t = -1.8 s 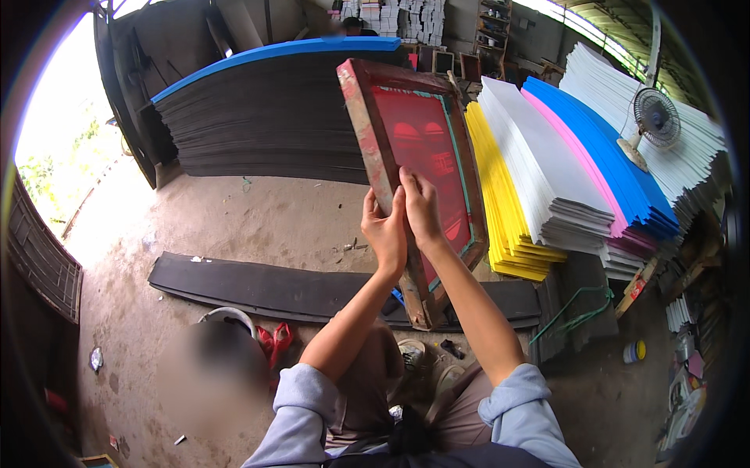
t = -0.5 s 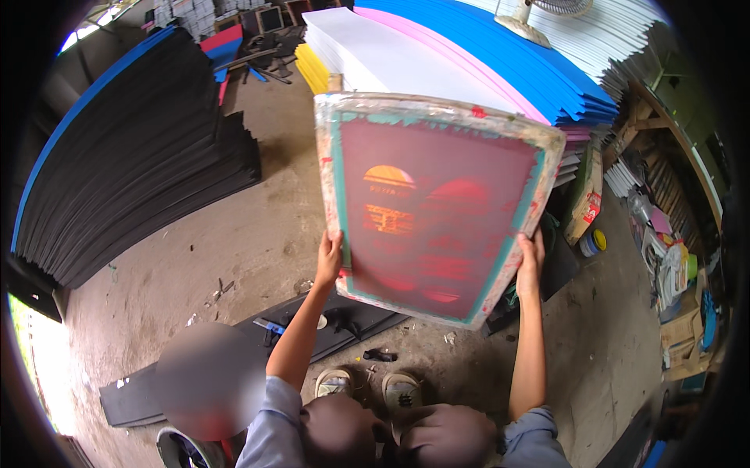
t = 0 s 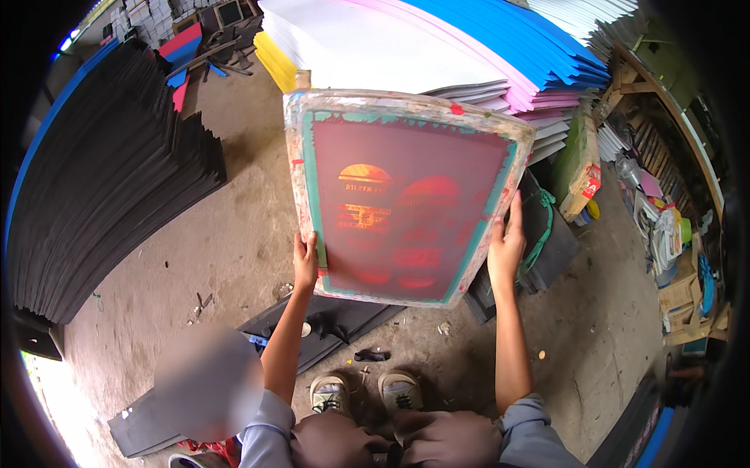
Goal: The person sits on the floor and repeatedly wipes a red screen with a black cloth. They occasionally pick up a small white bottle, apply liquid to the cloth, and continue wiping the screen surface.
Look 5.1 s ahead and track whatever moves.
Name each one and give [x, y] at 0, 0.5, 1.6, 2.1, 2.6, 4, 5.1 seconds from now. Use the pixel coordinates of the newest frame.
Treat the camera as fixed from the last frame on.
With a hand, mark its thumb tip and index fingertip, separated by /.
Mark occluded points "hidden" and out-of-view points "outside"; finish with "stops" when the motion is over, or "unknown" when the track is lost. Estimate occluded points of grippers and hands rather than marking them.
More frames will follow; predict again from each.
wood-framed red printing screen: [401, 201] [416, 190] [421, 192] [397, 199] stops
small dark scrap of tape: hidden [319, 267] [288, 290] [231, 336] hidden [225, 378] [225, 378]
left hand: [310, 232]/[310, 228] [315, 264]/[303, 255] [292, 291]/[281, 292] [232, 336]/[224, 338] [236, 377]/[219, 365] [321, 325]/[315, 318] [320, 335]/[308, 319]
right hand: [498, 217]/[516, 192] [381, 279]/[372, 269] [323, 281]/[315, 273] [310, 303]/[304, 297] [318, 299]/[315, 295] [336, 309]/[330, 312] [338, 312]/[333, 307]

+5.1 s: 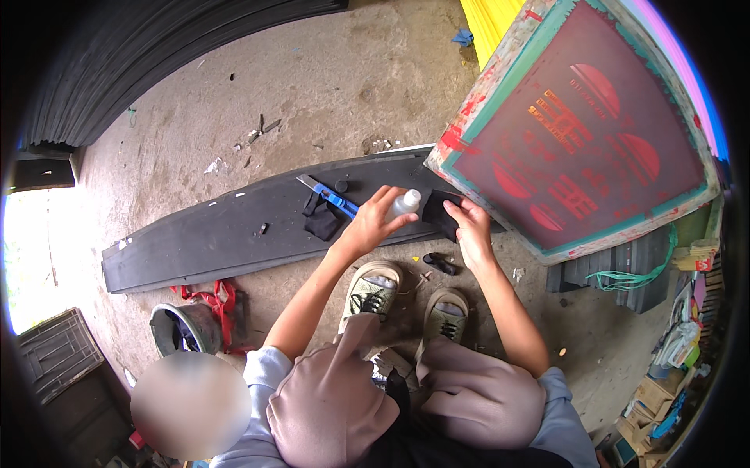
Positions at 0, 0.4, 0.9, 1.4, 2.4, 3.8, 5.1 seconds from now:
wood-framed red printing screen: [579, 137] [579, 137] [579, 137] [579, 137] [589, 124] [586, 129] [585, 129]
black wiping cloth: [441, 213] [436, 217] [435, 216] [626, 145] [577, 61] [598, 94] [621, 99]
left hand: [415, 221]/[405, 195] [415, 228]/[405, 205] [414, 224]/[408, 203] [417, 219]/[416, 192] [456, 140]/[449, 106] [451, 143]/[446, 112] [452, 140]/[447, 112]
right hand: [446, 203]/[441, 194] [438, 204]/[430, 199] [441, 201]/[435, 201] [635, 155]/[635, 153] [540, 109]/[568, 60] [562, 130]/[592, 93] [584, 128]/[619, 102]

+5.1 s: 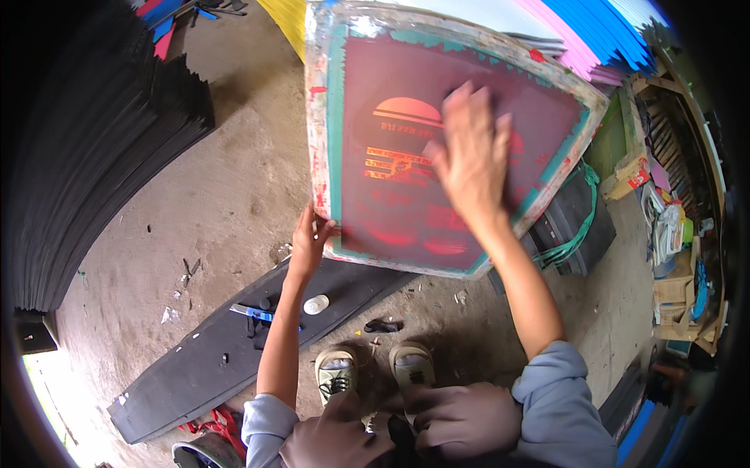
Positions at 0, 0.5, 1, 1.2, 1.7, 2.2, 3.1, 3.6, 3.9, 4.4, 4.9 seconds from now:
black wiping cloth: [459, 98] [440, 124] [404, 108] [411, 88] [411, 98] [404, 100] [441, 77] [440, 131] [453, 127] [413, 81] [367, 37]
right hand: [435, 153]/[455, 106] [437, 164]/[409, 128] [411, 152]/[384, 119] [417, 137]/[387, 108] [421, 134]/[401, 98] [397, 167]/[387, 113] [388, 149]/[413, 83] [408, 183]/[409, 127] [443, 176]/[425, 130] [377, 81]/[364, 28] [357, 111]/[345, 58]

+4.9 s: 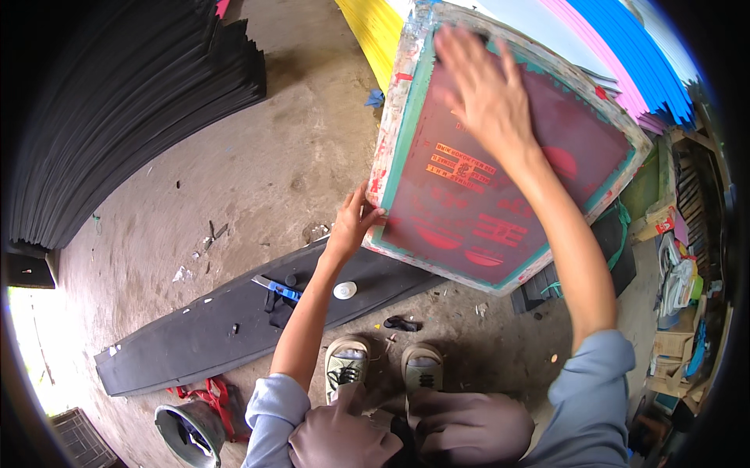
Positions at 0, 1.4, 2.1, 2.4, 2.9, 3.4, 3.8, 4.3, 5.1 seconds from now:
wood-framed red printing screen: [499, 158] [492, 163] [491, 167] [498, 164] [501, 162] [502, 161] [499, 163] [484, 165] [480, 164]
black wiping cloth: [457, 42] [474, 175] [447, 192] [435, 199] [386, 241] [388, 236] [554, 136] [607, 162] [497, 191]
left hand: [383, 211]/[369, 181] [380, 216]/[368, 187] [375, 214]/[367, 188] [379, 217]/[370, 189] [363, 213]/[376, 197] [343, 217]/[368, 215] [364, 202]/[368, 201] [354, 202]/[353, 206] [354, 203]/[359, 211]
right hand: [432, 109]/[434, 57] [470, 213]/[474, 166] [556, 121]/[611, 111] [438, 232]/[429, 190] [401, 257]/[383, 229] [404, 256]/[387, 229] [505, 163]/[543, 132] [552, 175]/[595, 159] [474, 253]/[470, 226]

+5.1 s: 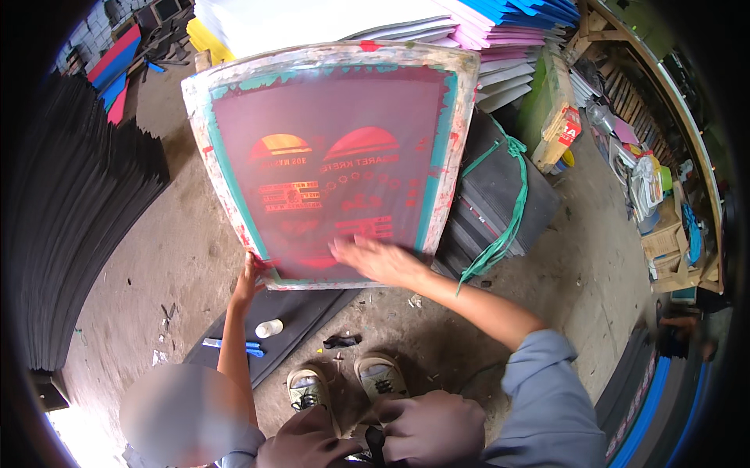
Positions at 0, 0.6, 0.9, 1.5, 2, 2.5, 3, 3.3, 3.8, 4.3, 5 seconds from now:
black wiping cloth: [342, 193] [293, 243] [318, 265] [295, 282] [297, 312] [295, 295] [282, 162] [284, 161] [281, 157] [267, 152] [307, 203]
small white bottle: [270, 329] [270, 329] [270, 329] [271, 326] [270, 324] [269, 313] [260, 323] stops
left hand: [248, 253]/[264, 256] [247, 270]/[256, 264] [226, 305]/[232, 294] [282, 333]/[270, 313] [278, 335]/[265, 320] [277, 326]/[262, 312] [268, 326]/[254, 309] [248, 279]/[240, 261] [271, 261]/[259, 241] stops
right hand: [361, 257]/[340, 235] [317, 261]/[292, 246] [331, 276]/[320, 275] [298, 272]/[292, 270] [289, 306]/[286, 306] [299, 281]/[301, 284] [298, 193]/[272, 177] [305, 205]/[275, 187] [300, 197]/[273, 180] [291, 197]/[262, 184] [329, 227]/[298, 214]

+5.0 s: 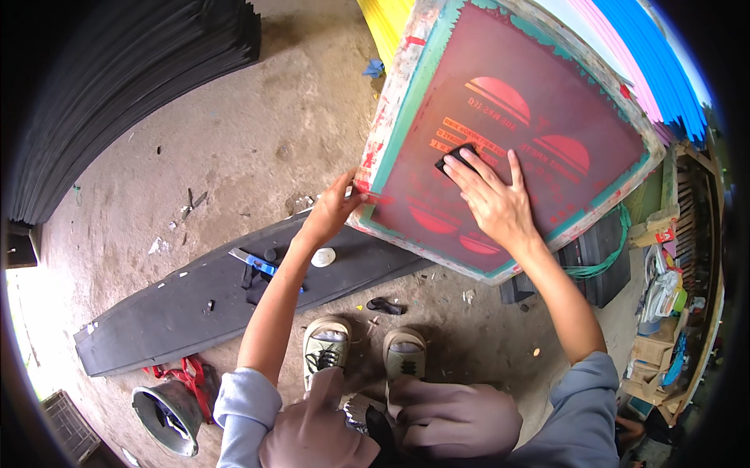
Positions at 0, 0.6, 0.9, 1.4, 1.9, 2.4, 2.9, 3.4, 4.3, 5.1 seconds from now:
black wiping cloth: [457, 160] [439, 114] [483, 144] [455, 119] [453, 116] [459, 105] [445, 94] [451, 101] [472, 174] [502, 156]
right hand: [464, 194]/[446, 166] [455, 167]/[441, 132] [485, 182]/[469, 150] [464, 168]/[448, 136] [466, 165]/[447, 134] [473, 154]/[455, 124] [459, 146]/[436, 112] [439, 156]/[431, 117] [479, 202]/[469, 174] [490, 198]/[488, 165]

